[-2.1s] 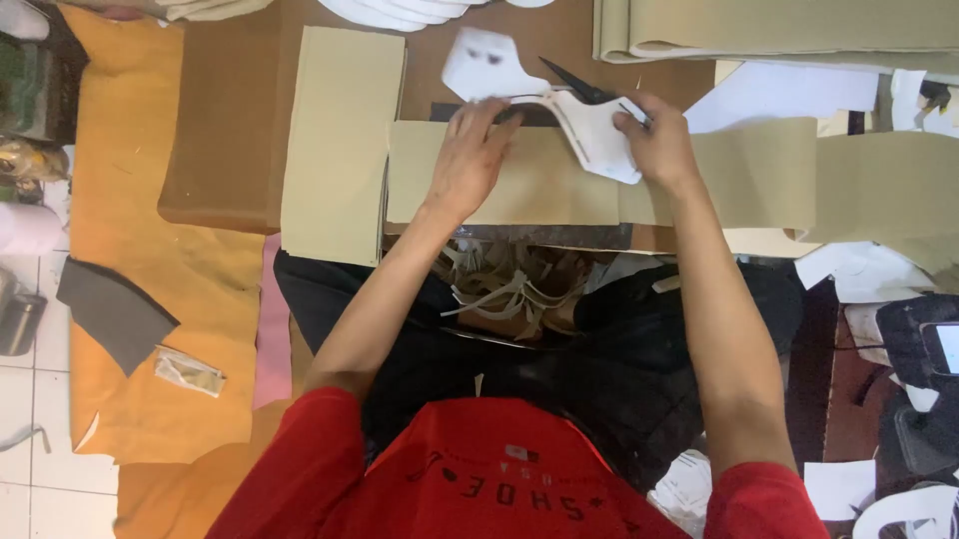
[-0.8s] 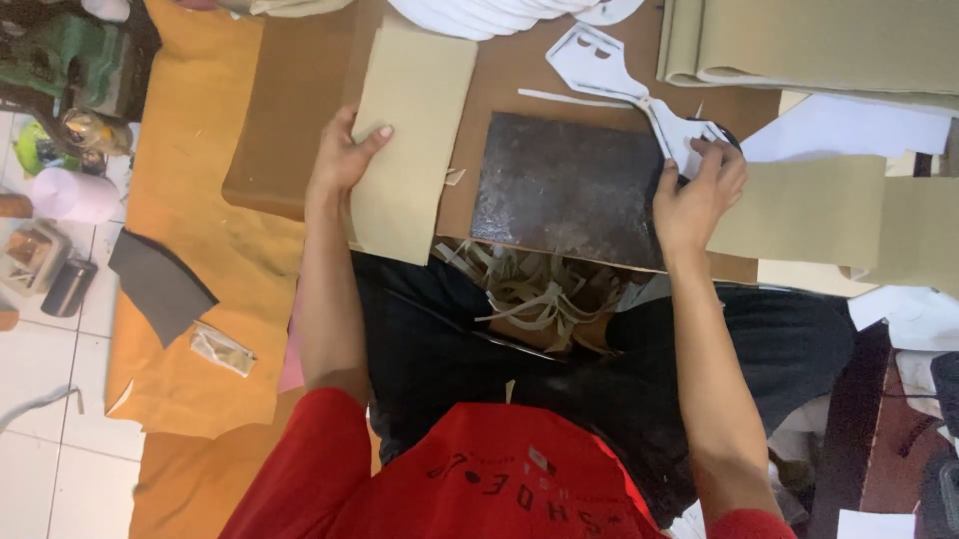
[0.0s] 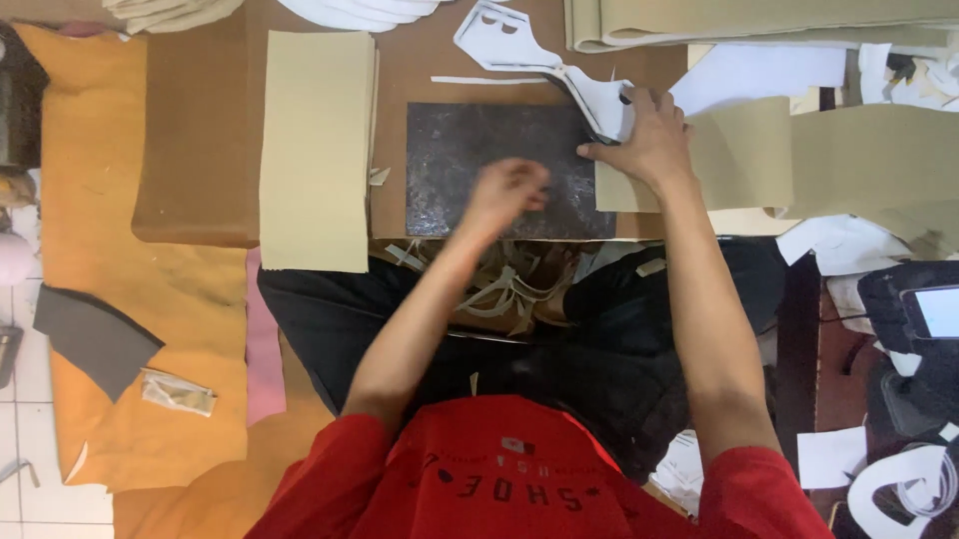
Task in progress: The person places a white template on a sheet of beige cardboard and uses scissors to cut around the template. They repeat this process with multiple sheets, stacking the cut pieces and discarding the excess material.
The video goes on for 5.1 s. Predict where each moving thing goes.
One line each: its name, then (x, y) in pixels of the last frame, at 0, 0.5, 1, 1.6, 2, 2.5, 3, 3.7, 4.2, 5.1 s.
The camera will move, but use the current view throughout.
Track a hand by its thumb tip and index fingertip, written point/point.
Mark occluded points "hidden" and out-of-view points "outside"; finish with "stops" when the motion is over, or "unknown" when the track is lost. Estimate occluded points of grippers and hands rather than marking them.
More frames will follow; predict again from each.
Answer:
white template: (560, 70) (555, 64) (555, 58) (553, 54) (551, 57) (540, 169) (542, 172) (540, 175) (546, 175) (511, 172)
long beige cardboard strip: (757, 156) (767, 157) (778, 171) (665, 178) (657, 174) (712, 176) (712, 176) (712, 176) (724, 175) (693, 174)
left hand: (545, 173)/(547, 174) (611, 170)/(590, 179) (597, 195)/(593, 202) (450, 193)/(423, 180) (445, 192)/(428, 172) (396, 187)/(404, 179) (436, 192)/(426, 184) (439, 191)/(425, 186) (455, 191)/(430, 190) (428, 186)/(407, 174)
right hand: (581, 150)/(627, 86) (599, 146)/(611, 73) (604, 125)/(613, 54) (594, 130)/(612, 56) (592, 127)/(624, 48) (610, 220)/(618, 141) (611, 220)/(615, 144) (608, 220)/(608, 146) (620, 218)/(627, 153) (701, 219)/(705, 233)

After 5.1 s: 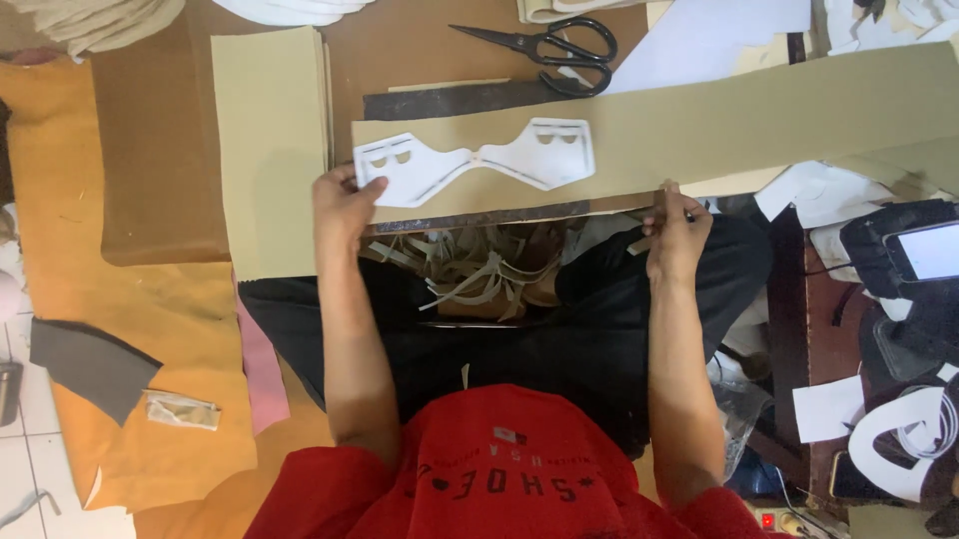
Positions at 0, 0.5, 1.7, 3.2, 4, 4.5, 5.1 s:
white template: (475, 156) (433, 157) (418, 160) stops
black scissors: (539, 48) (539, 48) (567, 248) (543, 247) (544, 238) (547, 232) (543, 223)
long beige cardboard strip: (659, 138) (617, 140) stops
left hand: (391, 180)/(370, 170) (332, 167)/(307, 149) (532, 218)/(528, 162) (526, 207)/(528, 164) (528, 195)/(529, 184) stops
right hand: (674, 183)/(681, 197) (690, 176)/(706, 181) (569, 264)/(553, 283) (537, 251)/(526, 294) (531, 243)/(523, 291) (538, 235)/(529, 282) (528, 223)/(522, 274)

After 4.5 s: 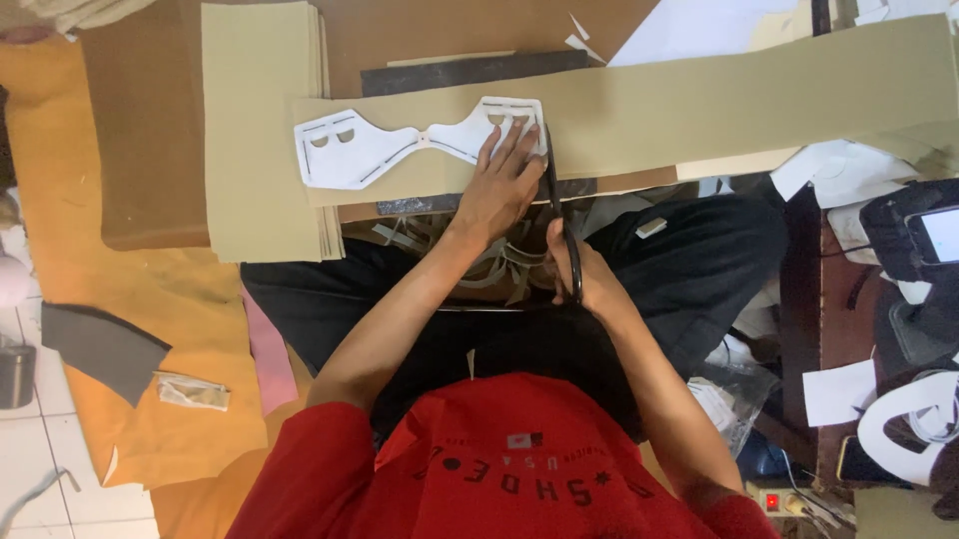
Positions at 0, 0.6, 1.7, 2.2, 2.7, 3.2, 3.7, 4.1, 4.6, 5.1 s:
white template: (424, 138) (424, 140) (422, 140) (423, 140) (425, 140) (429, 141) (432, 126) (440, 46) (445, 36) (445, 36)
black scissors: (560, 214) (556, 205) (554, 158) (583, 108) (541, 26) stops
beige cardboard rectangle: hidden hidden hidden (423, 162) (429, 162) (431, 164) (428, 161) (353, 183) (233, 180) (229, 130)
left hand: (542, 171)/(538, 162) (541, 171)/(540, 160) (541, 174)/(540, 159) (534, 165)/(535, 136) (402, 205)/(390, 197) (376, 192)/(386, 201) (397, 165)/(377, 170) (338, 204)/(315, 206) (267, 235)/(252, 210) (254, 260)/(261, 275)
right hand: (551, 217)/(540, 266) (541, 204)/(534, 258) (535, 144)/(534, 217) (561, 127)/(587, 149) (561, 49)/(582, 30) (443, 148)/(438, 128) (432, 143)/(434, 117) (435, 52)/(441, 37) (316, 89)/(311, 97) (237, 49)/(247, 37)

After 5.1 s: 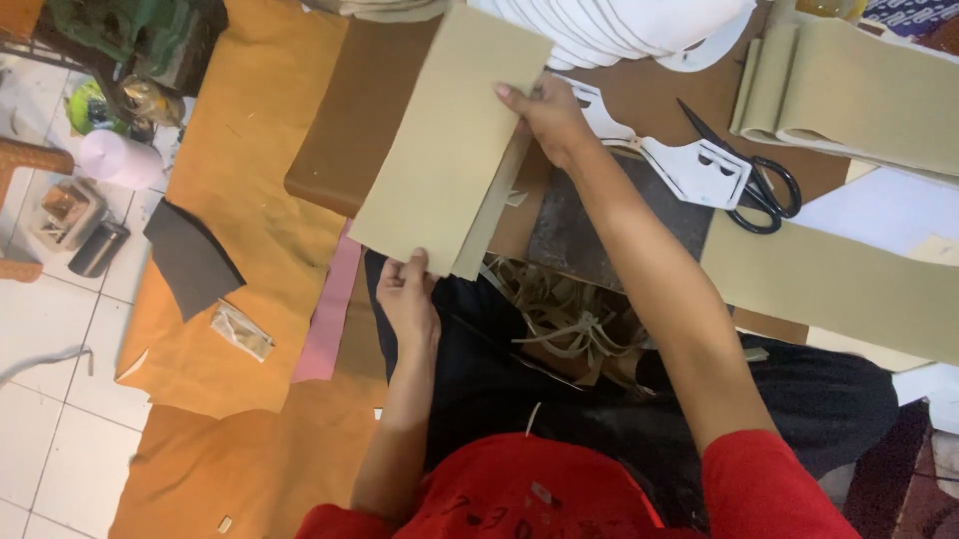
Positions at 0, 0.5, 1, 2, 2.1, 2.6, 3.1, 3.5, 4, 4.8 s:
black scissors: (743, 169) (743, 169) (743, 169) (762, 182) (761, 178) (763, 160) stops
long beige cardboard strip: (832, 281) (832, 281) (832, 281) (913, 299) (913, 300) (919, 302) (924, 307) (929, 300) (744, 259) (751, 251)
left hand: (417, 251)/(416, 266) (428, 247)/(423, 269) (528, 219)/(543, 214) (716, 249)/(689, 243) (724, 244)/(688, 239) (721, 238)/(704, 255) (723, 242)/(701, 237) (740, 245)/(717, 234) (571, 214)/(554, 208) (562, 109)/(536, 101)
right hand: (497, 86)/(498, 78) (496, 102)/(518, 75) (688, 149)/(695, 147) (763, 202)/(779, 177) (763, 198)/(777, 183) (783, 176)/(781, 158) (778, 234)/(784, 233) (848, 278)/(853, 274) (747, 274)/(746, 271) (739, 173)/(753, 178)

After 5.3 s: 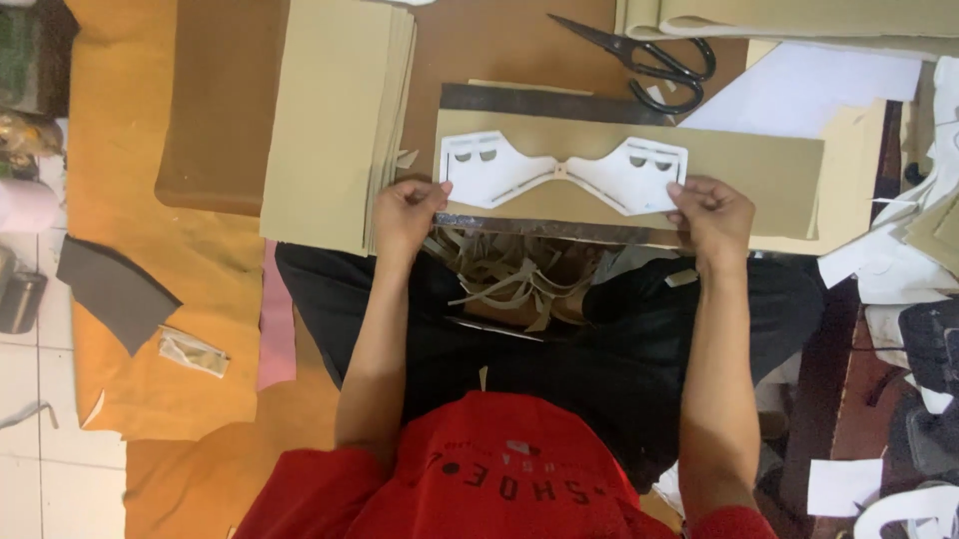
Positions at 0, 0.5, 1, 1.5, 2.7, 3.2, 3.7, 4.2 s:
white template: (560, 169) (553, 165) (553, 165) (551, 165) (543, 166) stops
black scissors: (632, 54) (632, 54) (632, 54) (631, 51) (652, 319) (661, 309) (649, 275) (653, 271)
left hand: (449, 182)/(442, 190) (441, 168)/(426, 160) (439, 167)/(429, 157) (453, 169)/(429, 165) (503, 162)/(491, 128) (636, 250)/(653, 177) (638, 242)/(653, 178) (635, 228)/(652, 178)
right hand: (671, 185)/(682, 182) (658, 183)/(672, 182) (661, 182)/(678, 174) (681, 86)/(673, 53) (649, 324)/(629, 336) (665, 314)/(637, 341) (653, 285)/(621, 309) (645, 277)/(625, 321)

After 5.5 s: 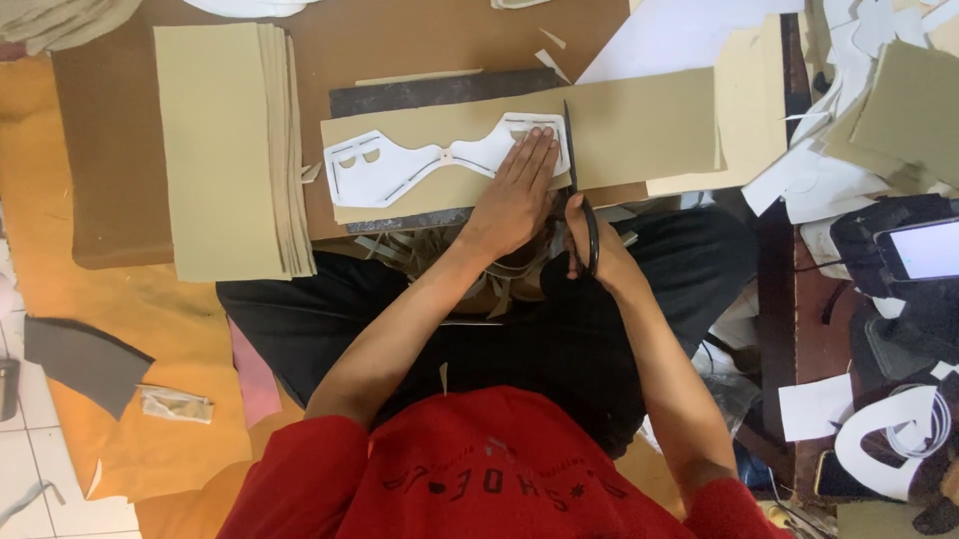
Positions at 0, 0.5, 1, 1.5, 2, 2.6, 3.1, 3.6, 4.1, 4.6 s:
white template: (447, 154) (446, 155) (445, 155) (451, 157) (441, 159) (425, 166) (207, 173) (165, 166) (204, 158) (363, 57)
black scissors: (575, 189) (577, 173) (576, 170) (620, 110) stops
beige cardboard rectangle: hidden hidden (447, 169) (445, 161) (446, 172) (438, 174) (241, 170) (201, 164) (221, 157) (221, 157)
left hand: (552, 188)/(559, 144) (552, 187)/(559, 144) (548, 188)/(557, 144) (461, 153)/(458, 116) (350, 167)/(324, 163) (330, 185)/(328, 187) (229, 287)/(223, 301) (200, 277)/(156, 298) (247, 197)/(203, 196) (378, 108)/(379, 38)
right hand: (574, 189)/(557, 256) (572, 173)/(562, 236) (560, 176)/(566, 222) (610, 146)/(647, 129) (548, 157)/(577, 157) (554, 152)/(574, 148) (287, 34)/(282, 13) (215, 44)/(207, 28) (445, 122)/(446, 113) (614, 155)/(638, 143)

